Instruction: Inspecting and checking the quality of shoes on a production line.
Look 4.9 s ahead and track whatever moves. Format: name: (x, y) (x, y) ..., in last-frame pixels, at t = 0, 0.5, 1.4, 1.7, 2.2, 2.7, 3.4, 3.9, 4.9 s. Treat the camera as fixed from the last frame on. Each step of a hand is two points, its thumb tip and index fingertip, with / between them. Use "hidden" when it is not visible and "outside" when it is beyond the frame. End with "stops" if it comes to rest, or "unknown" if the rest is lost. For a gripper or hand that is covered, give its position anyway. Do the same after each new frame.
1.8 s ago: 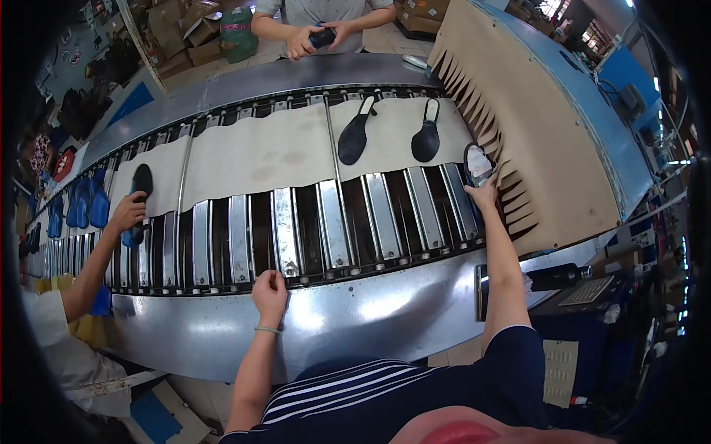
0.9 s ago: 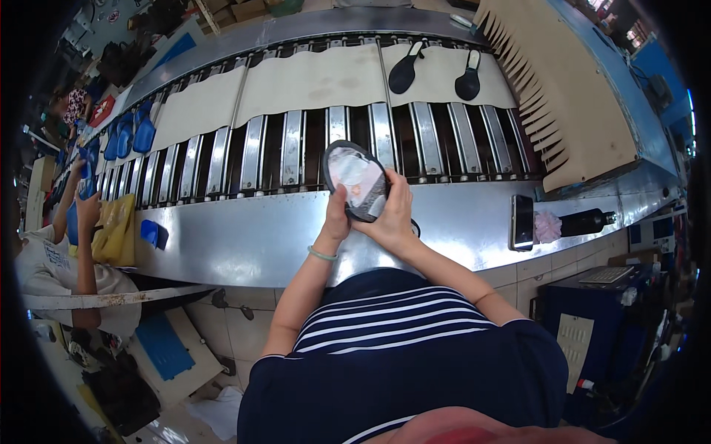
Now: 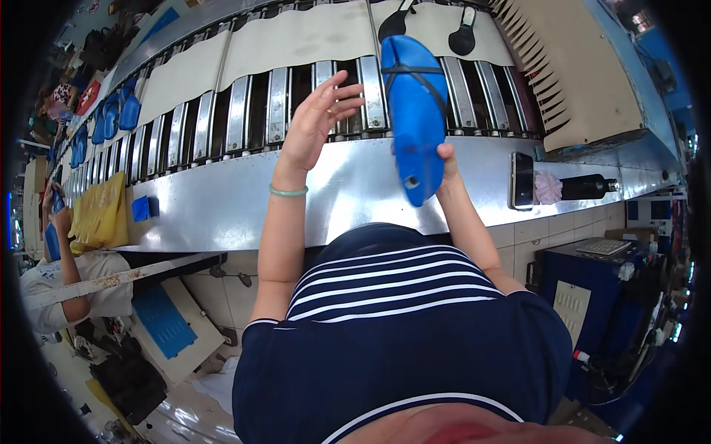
blue shoe last with black strappy upper: (414, 117) (434, 113) (387, 142) (355, 156) (342, 161) (343, 157) (347, 160) (350, 151) (354, 130)
black heeled sole: (394, 21) (394, 21) (394, 21) (394, 21) (394, 21) (397, 25) (454, 52) (490, 117) (470, 146)
left hand: (328, 89)/(347, 75) (342, 123)/(353, 114) (339, 118)/(350, 112) (311, 121)/(355, 118) (300, 128)/(349, 124) (302, 127)/(351, 123) (301, 131)/(347, 122) (298, 123)/(347, 109) (308, 110)/(339, 84)
right hand: (437, 149)/(397, 127) (457, 146)/(409, 115) (388, 170)/(391, 129) (366, 178)/(375, 146) (418, 65)/(413, 51) (409, 37)/(403, 29) (460, 66)/(470, 37) (494, 110)/(468, 98) (477, 150)/(474, 132)

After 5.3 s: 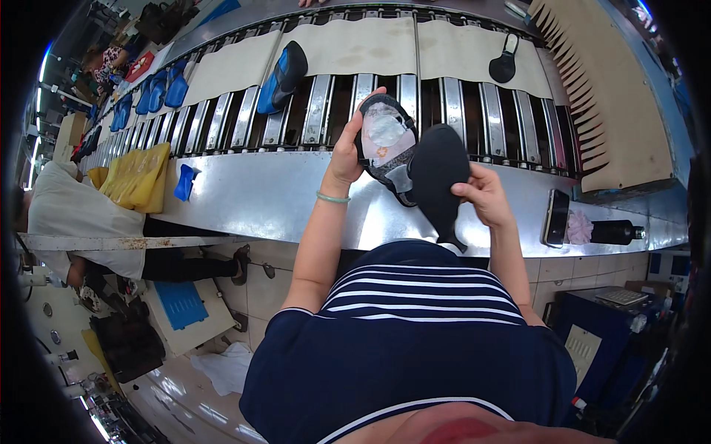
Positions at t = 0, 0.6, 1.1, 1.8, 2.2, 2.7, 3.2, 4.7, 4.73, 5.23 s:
blue shoe last with black strappy upper: (389, 147) (363, 113) (378, 115) (384, 127) (385, 131) (391, 136) (396, 139) (402, 138) (402, 137) (411, 142)
black heeled sole: (440, 181) (390, 163) (397, 164) (401, 172) (401, 174) (404, 178) (411, 179) (414, 176) stops
left hand: (360, 111)/(383, 93) (341, 109)/(380, 98) (357, 117)/(399, 109) (359, 130)/(404, 117) (359, 134)/(405, 121) (370, 133)/(411, 124) (399, 152)/(424, 132) (399, 143)/(421, 139) (398, 142)/(420, 138) (382, 137)/(409, 133)
right hand: (452, 188)/(447, 168) (408, 162)/(404, 161) (419, 165)/(412, 163) (419, 178)/(418, 183) (417, 182)/(419, 190) (421, 184)/(422, 191) (427, 188)/(428, 191) (422, 186)/(424, 189) (422, 185)/(423, 188) (419, 175)/(419, 183)

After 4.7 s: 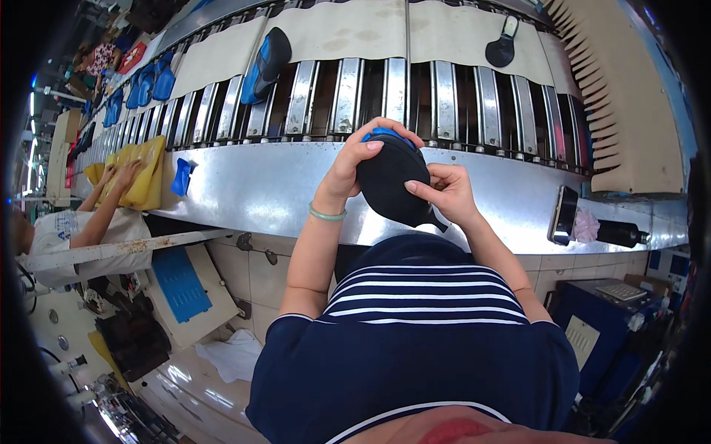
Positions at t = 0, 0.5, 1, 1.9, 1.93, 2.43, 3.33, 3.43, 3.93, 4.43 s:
blue shoe last with black strappy upper: (383, 134) (394, 140) (398, 140) (422, 138) stops
black heeled sole: (394, 181) (392, 178) (391, 176) (447, 130) (449, 128) (453, 125) (444, 114) stops
left hand: (377, 142)/(406, 134) (360, 136)/(392, 128) (355, 133)/(386, 125) (407, 74)/(438, 73) (411, 75)/(439, 73) (425, 79)/(444, 76) (412, 66)/(423, 58) (413, 65)/(424, 56) (413, 63)/(427, 57) (406, 70)/(432, 65)
right hand: (409, 185)/(411, 188) (406, 174)/(406, 181) (404, 166)/(405, 179) (458, 118)/(466, 126) (459, 117)/(468, 125) (465, 113)/(464, 117) (447, 112)/(454, 103) (447, 111)/(454, 103) (446, 109)/(455, 102) (449, 107)/(459, 100)

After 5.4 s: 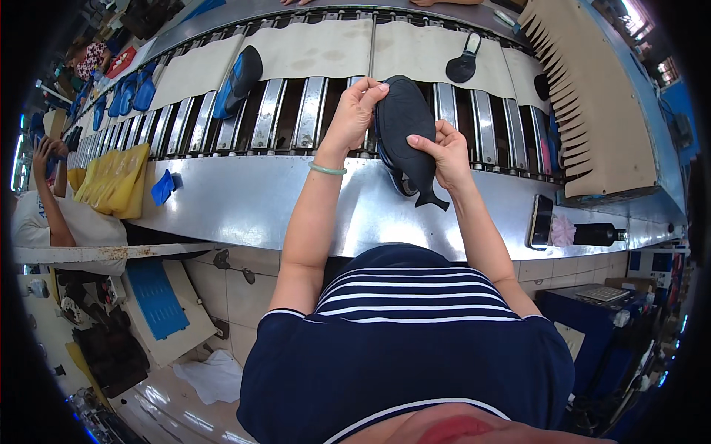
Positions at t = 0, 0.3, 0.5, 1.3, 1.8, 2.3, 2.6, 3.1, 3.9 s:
blue shoe last with black strappy upper: (388, 155) (390, 158) (392, 155) (379, 182) (370, 184) (349, 161) (350, 162) (355, 163) (361, 163)
black heeled sole: (408, 137) (410, 139) (413, 132) (390, 153) (380, 156) (335, 183) (337, 184) (342, 185) (345, 185)
left hand: (383, 87)/(386, 93) (390, 82)/(385, 95) (388, 75)/(392, 85) (355, 127)/(376, 124) (337, 133)/(362, 126) (289, 161)/(325, 146) (292, 163)/(326, 146) (297, 165)/(331, 148) (297, 166)/(341, 158)
right hand: (412, 138)/(424, 131) (414, 139)/(426, 131) (417, 125)/(425, 122) (388, 148)/(394, 136) (375, 158)/(381, 145) (346, 172)/(350, 188) (349, 174)/(355, 192) (351, 175)/(356, 191) (359, 167)/(363, 191)

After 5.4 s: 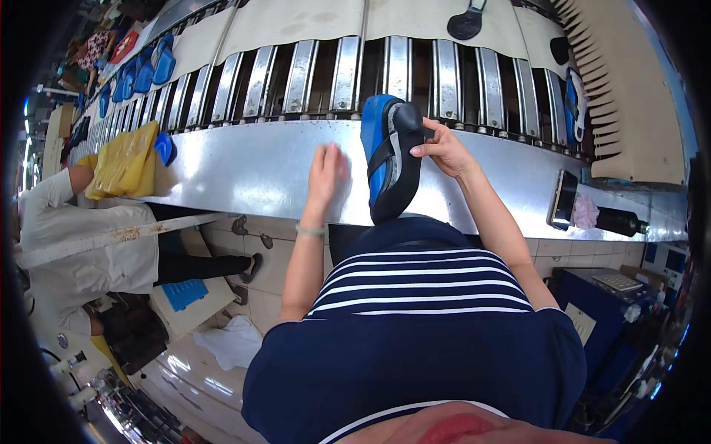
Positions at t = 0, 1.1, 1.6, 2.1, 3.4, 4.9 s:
blue shoe last with black strappy upper: (379, 153) (363, 167) (362, 168) (361, 169) (362, 173) (371, 170)
black heeled sole: (404, 159) (379, 157) (377, 157) (376, 159) (374, 162) (388, 161)
left hand: (335, 144)/(347, 151) (318, 101)/(362, 109) (313, 107)/(360, 111) (311, 109)/(360, 110) (311, 112)/(349, 111) (356, 132)/(360, 99)
right hand: (414, 154)/(404, 120) (381, 143)/(376, 136) (380, 145)/(375, 138) (378, 145)/(374, 138) (367, 146)/(371, 133) (386, 137)/(388, 135)

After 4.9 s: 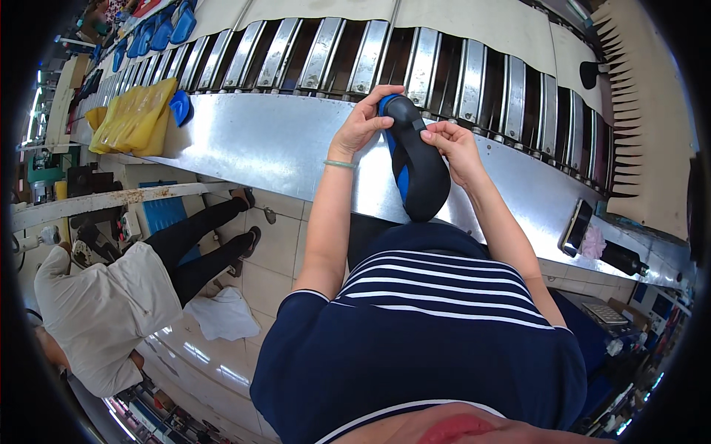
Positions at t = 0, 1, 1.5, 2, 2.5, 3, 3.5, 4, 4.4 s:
blue shoe last with black strappy upper: (400, 164) (393, 166) (395, 167) (396, 167) (398, 167) (402, 167) (413, 164) stops
black heeled sole: (419, 159) (406, 165) (409, 166) (409, 166) (412, 167) (417, 165) (434, 163) (439, 162) (441, 164)
left hand: (393, 124)/(401, 89) (370, 126)/(382, 94) (373, 124)/(384, 94) (375, 125)/(386, 94) (376, 125)/(387, 94) (386, 125)/(395, 93) (413, 121)/(419, 93) (425, 140)/(430, 93) (428, 146)/(433, 99)
right hand: (422, 133)/(423, 131) (408, 142)/(413, 148) (410, 141)/(415, 149) (412, 141)/(417, 151) (414, 141)/(421, 153) (418, 140)/(424, 148) (444, 147)/(446, 149) (449, 149)/(450, 154) (453, 151)/(452, 157)

